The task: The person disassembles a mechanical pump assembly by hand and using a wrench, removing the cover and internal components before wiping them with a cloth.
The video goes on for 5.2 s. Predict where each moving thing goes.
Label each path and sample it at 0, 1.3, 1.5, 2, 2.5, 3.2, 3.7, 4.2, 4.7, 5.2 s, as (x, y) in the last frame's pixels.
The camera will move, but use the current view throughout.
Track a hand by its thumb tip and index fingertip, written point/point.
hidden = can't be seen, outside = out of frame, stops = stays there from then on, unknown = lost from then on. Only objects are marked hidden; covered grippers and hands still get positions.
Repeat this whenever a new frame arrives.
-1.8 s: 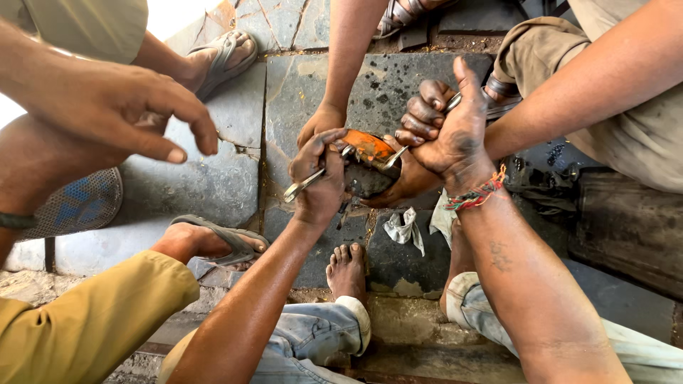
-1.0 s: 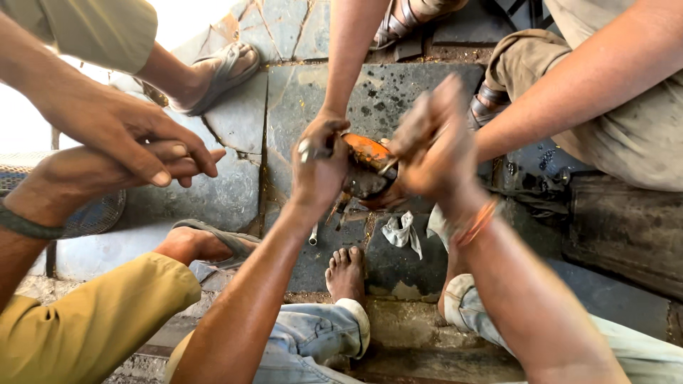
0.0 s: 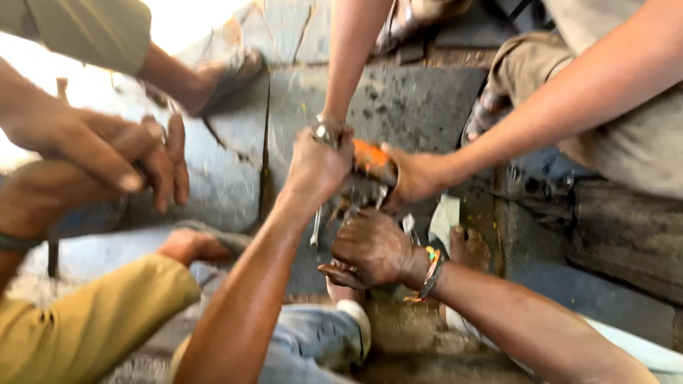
small steel combination wrench: (327, 133) (309, 145) (315, 158) (322, 178) (303, 138) (319, 180) (314, 134) (317, 170) (321, 137) (321, 140)
slim steel wrench: (357, 240) (381, 237) (426, 136) (416, 133) (376, 240) (421, 132) (377, 222) (421, 128) (362, 225) (417, 142)
left hand: (343, 136)/(347, 129) (338, 134)/(344, 121) (334, 135)/(339, 121) (337, 144)/(340, 127) (332, 133)/(338, 121) (334, 139)/(339, 122) (340, 126)/(343, 113) (335, 135)/(338, 126) (342, 130)/(347, 119) (339, 131)/(347, 120)
right hand: (328, 266)/(353, 255) (342, 236)/(369, 241) (482, 53)/(456, 113) (454, 62)/(440, 111) (353, 224)/(370, 233) (467, 48)/(447, 105) (337, 278)/(366, 256) (480, 39)/(450, 97) (345, 224)/(351, 218) (456, 60)/(445, 114)

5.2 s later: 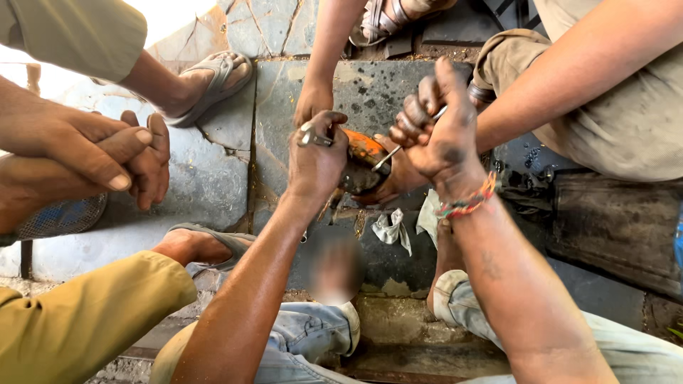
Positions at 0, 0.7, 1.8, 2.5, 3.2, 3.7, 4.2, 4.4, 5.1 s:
small steel combination wrench: (317, 139) (314, 161) (303, 160) (329, 156) (326, 142) stops
slim steel wrench: (410, 140) (407, 142) (392, 187) (396, 183) (399, 184) (396, 186) (426, 176) (423, 175) (413, 188)
long brass-coloured bolt: hidden hidden hidden hidden (376, 171) (378, 171) (390, 173) (383, 165) (378, 170)
left hand: (335, 130)/(343, 120) (336, 126)/(345, 118) (328, 145)/(337, 137) (348, 126)/(360, 134) (344, 155)/(345, 151) (346, 155)/(344, 151) (346, 152)/(347, 151) (348, 152)/(352, 157) (354, 156)/(358, 156)
right hand: (446, 62)/(436, 113) (425, 80)/(419, 124) (375, 180)/(384, 171) (376, 179)/(386, 170) (378, 183)/(384, 158) (384, 182)/(383, 153) (403, 186)/(404, 183) (399, 180)/(400, 176) (385, 179)/(390, 172)

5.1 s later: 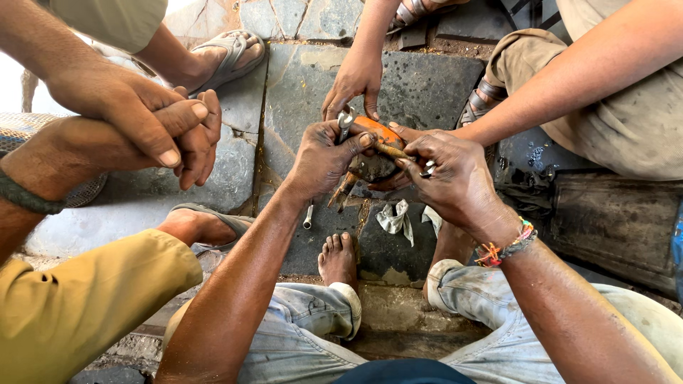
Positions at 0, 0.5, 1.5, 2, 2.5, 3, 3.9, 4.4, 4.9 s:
small steel combination wrench: (343, 125) (341, 125) (347, 131) (363, 135) (337, 136) (340, 141) (304, 145) (347, 169) hidden
slim steel wrench: (428, 169) (424, 174) (450, 157) (449, 156) (405, 206) hidden hidden hidden hidden
long double-ended ring spanner: (309, 211) (309, 211) (309, 211) (309, 211) (309, 211) (316, 198) (323, 183) (376, 212) (501, 122)
long brass-coloured bolt: (394, 151) (392, 153) (396, 151) (405, 158) (406, 206) hidden hidden hidden hidden
left hand: (370, 138)/(374, 138) (371, 137)/(373, 137) (374, 145)/(379, 129) (386, 149)/(384, 155) (360, 150)/(339, 148) (365, 164)/(347, 146) (321, 143)/(323, 152) (377, 180)/(370, 177) (391, 175)/(389, 177)
right hand: (401, 159)/(407, 153) (399, 164)/(407, 158) (411, 151)/(416, 168) (416, 148)/(418, 169) (394, 214)/(404, 209) (414, 205)/(419, 220) (312, 195)/(315, 192) (388, 230)/(391, 215) (516, 186)/(509, 195)

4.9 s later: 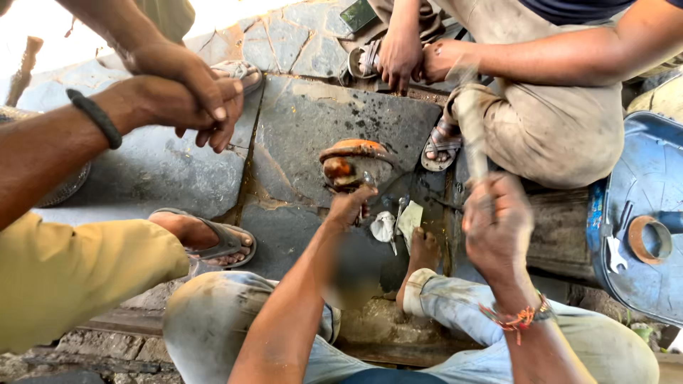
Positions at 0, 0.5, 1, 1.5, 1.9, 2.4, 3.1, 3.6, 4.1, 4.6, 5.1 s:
long double-ended ring spanner: (472, 139) (476, 110) (449, 166) (328, 91) (364, 96) (375, 243) (368, 235) stops
greasy pump housing with spring: (355, 173) (353, 175) (358, 175) (345, 174) (348, 176) (363, 174) (367, 169) (361, 166) (359, 175) (377, 192) (397, 213)
left hand: (375, 191)/(371, 194) (383, 198)/(375, 196) (385, 198)/(381, 201) (381, 193)/(375, 193) (382, 199)/(377, 186) (383, 196)/(378, 195) (382, 193)/(375, 192) (382, 191)/(375, 193) (385, 200)/(369, 195) (380, 215)/(374, 217) (371, 200)/(350, 191)
right hand: (481, 192)/(476, 201) (452, 168)/(438, 173) (439, 191)/(429, 201) (350, 123)/(349, 110) (381, 134)/(380, 128) (387, 217)/(413, 192) (386, 182)/(391, 152) (379, 186)/(390, 152) (380, 190)/(388, 158) (388, 216)/(398, 194) (400, 232)/(410, 217)

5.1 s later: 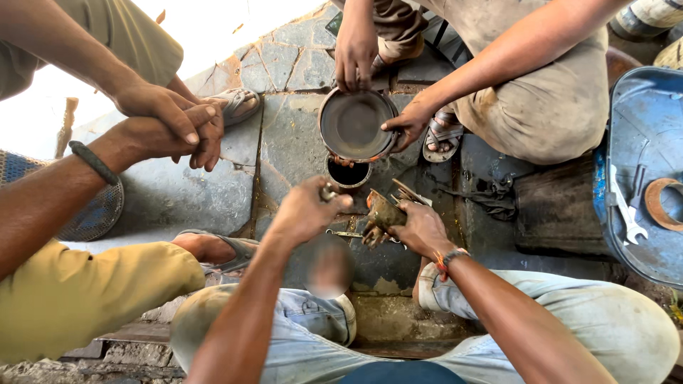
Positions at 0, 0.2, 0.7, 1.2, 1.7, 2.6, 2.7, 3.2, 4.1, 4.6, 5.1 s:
small steel combination wrench: (327, 193) (312, 175) (296, 153) (290, 154) (287, 151) (319, 172) (330, 178) (328, 177) hidden hidden hidden
greasy pump housing with spring: (386, 211) (378, 206) (365, 195) (365, 203) (336, 205) (336, 205) (336, 205) (336, 205) (336, 205) hidden hidden
black dish-shaped rubber diaphragm: (357, 125) (357, 125) (357, 125) (357, 125) (357, 125) (357, 125) (357, 125) (357, 125) (379, 190) (371, 195) (370, 195)
left hand: (349, 201)/(332, 195) (332, 171)/(322, 165) (309, 141)/(310, 141) (304, 139)/(306, 141) (300, 140)/(302, 141) (329, 177)/(324, 165) (341, 184)/(332, 167) (340, 184)/(329, 166) (341, 159)/(353, 165) stops
right hand: (390, 229)/(400, 214) (383, 228)/(393, 213) (391, 222)/(395, 207) (405, 216)/(408, 209) (388, 190)/(395, 182) (384, 195)/(386, 192) (382, 196)/(384, 193) (387, 189)/(390, 181) (435, 204)/(420, 190) (430, 212)/(415, 199) (427, 212)/(415, 202)

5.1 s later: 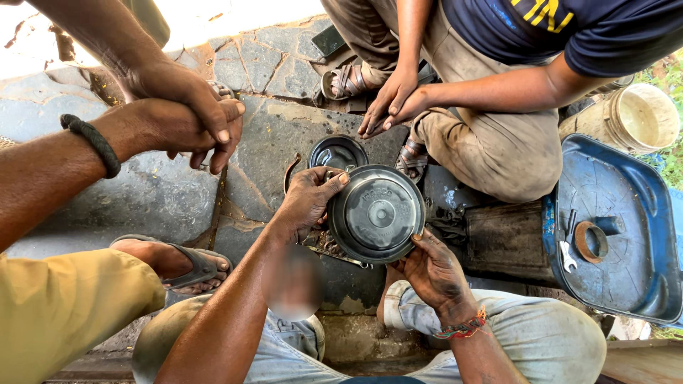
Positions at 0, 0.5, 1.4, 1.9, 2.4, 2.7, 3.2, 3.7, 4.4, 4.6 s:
black dish-shaped rubber diaphragm: (378, 213) (377, 213) (361, 208) (346, 185) (353, 188) (354, 192) (356, 190) (353, 189) (361, 194) (360, 193)
left hand: (345, 175)/(347, 180) (346, 175)/(347, 181) (325, 171)/(325, 176) (300, 156)/(304, 162) (306, 163)/(313, 172) (310, 168)/(314, 177) (309, 169)/(315, 177) (304, 166)/(310, 176) (328, 186)/(335, 196) (330, 188)/(338, 199)
right hand: (417, 235)/(405, 224) (415, 234)/(401, 220) (394, 235)/(383, 220) (375, 215)/(366, 202) (375, 217)/(359, 203) (372, 216)/(360, 202) (371, 214)/(359, 200) (363, 224)/(357, 210) stops

